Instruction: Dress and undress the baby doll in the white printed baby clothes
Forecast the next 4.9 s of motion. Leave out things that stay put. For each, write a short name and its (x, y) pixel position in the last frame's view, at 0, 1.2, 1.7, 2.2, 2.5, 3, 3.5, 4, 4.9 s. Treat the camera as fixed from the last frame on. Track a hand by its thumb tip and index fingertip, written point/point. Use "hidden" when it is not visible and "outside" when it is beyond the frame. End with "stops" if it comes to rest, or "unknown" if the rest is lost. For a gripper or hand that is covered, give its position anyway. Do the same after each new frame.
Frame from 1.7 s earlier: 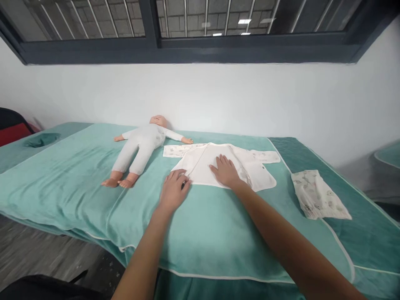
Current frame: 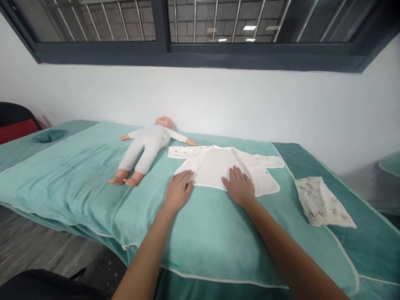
baby doll with white cloth body: (151, 139) (151, 131) (227, 148) (232, 158) (234, 159) (237, 158) (238, 159) stops
white printed baby shirt: (221, 168) (221, 168) (221, 168) (221, 168) (221, 168) (213, 172) stops
left hand: (193, 182)/(196, 176) (147, 133)/(154, 142) (222, 148)/(222, 147) (216, 156)/(218, 161) (208, 161)/(211, 162) (200, 156)/(198, 154) (185, 147)/(184, 154) (188, 154)/(190, 155) (191, 152)/(190, 153)

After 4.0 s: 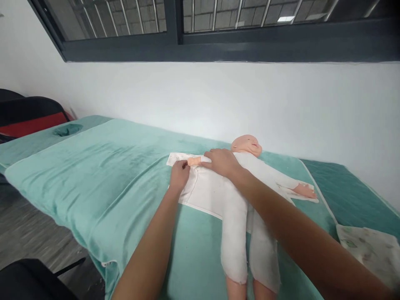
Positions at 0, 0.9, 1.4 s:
left hand: (189, 165)/(191, 165) (192, 163)/(191, 164) (199, 161)/(199, 162)

